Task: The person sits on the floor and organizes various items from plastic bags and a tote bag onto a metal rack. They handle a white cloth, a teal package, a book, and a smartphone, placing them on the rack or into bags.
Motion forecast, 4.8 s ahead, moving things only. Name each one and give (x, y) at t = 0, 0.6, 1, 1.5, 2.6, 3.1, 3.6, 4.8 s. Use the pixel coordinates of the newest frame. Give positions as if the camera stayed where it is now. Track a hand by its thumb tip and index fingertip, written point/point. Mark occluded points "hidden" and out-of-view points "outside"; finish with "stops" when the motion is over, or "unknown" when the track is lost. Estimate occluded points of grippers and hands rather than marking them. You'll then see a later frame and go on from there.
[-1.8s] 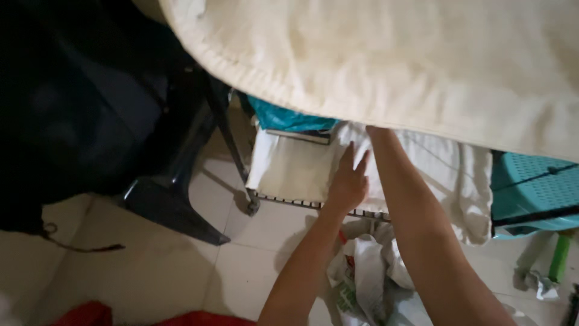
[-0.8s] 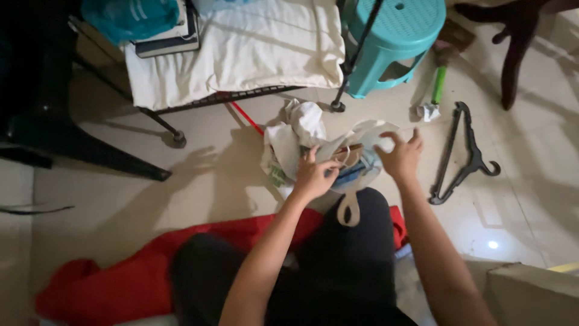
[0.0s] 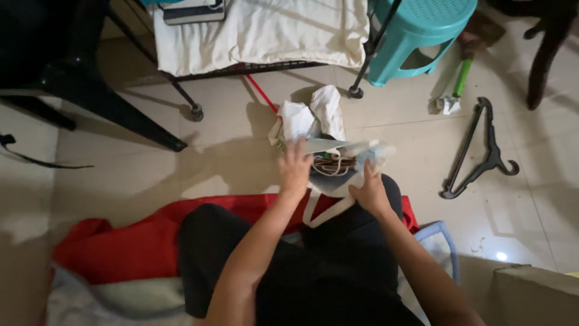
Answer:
white tote bag with blue lettering: (342, 166) (335, 154) (226, 147) (183, 157) (189, 174) stops
white bag with green lettering: (293, 125) (293, 125) (293, 125) (274, 150) (333, 138) (318, 161) (306, 163) outside
left hand: (305, 162)/(310, 152) (285, 148)/(307, 113) (203, 174)/(191, 139) (222, 165)/(219, 148) (357, 67)/(369, 74) (379, 96)/(388, 85) (266, 134)/(263, 127) outside
right hand: (350, 188)/(370, 155) (370, 173)/(373, 139) (275, 149)/(272, 124) (285, 141)/(286, 142) (343, 160)/(339, 142) (327, 172)/(316, 163) (362, 163)/(350, 148) outside

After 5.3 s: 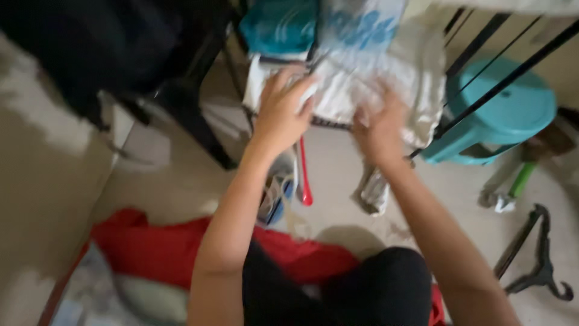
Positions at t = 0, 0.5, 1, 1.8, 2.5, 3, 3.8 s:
white tote bag with blue lettering: (279, 188) (277, 186) (329, 203) (384, 174) (406, 59) (371, 40) (371, 40)
long red plastic stick: (304, 170) (304, 170) (304, 170) (304, 170) (304, 170) (304, 170) (328, 159)
left hand: (311, 101)/(314, 83) (254, 179)/(252, 167) (326, 211)/(317, 175) (351, 162)/(363, 141) (388, 18)/(399, 0) (333, 84)/(331, 60) (330, 193)/(331, 181)
right hand: (359, 113)/(356, 85) (323, 202)/(322, 192) (369, 183)/(356, 184) (374, 213)/(393, 188) (390, 84)/(381, 79) (386, 100)/(393, 91) (351, 206)/(354, 200)

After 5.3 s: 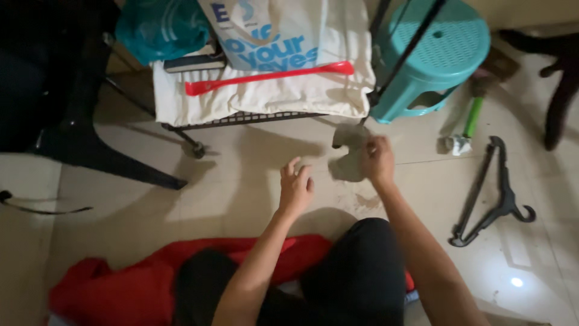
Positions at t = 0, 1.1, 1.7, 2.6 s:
small white striped cloth: (351, 152) (341, 166) (315, 145) (307, 84)
left hand: (310, 180)/(311, 166) (340, 156)/(336, 150) (289, 159)/(298, 154) (275, 81)/(271, 85)
right hand: (366, 143)/(368, 141) (377, 153)/(371, 144) (324, 137)/(323, 114) (340, 90)/(346, 83)

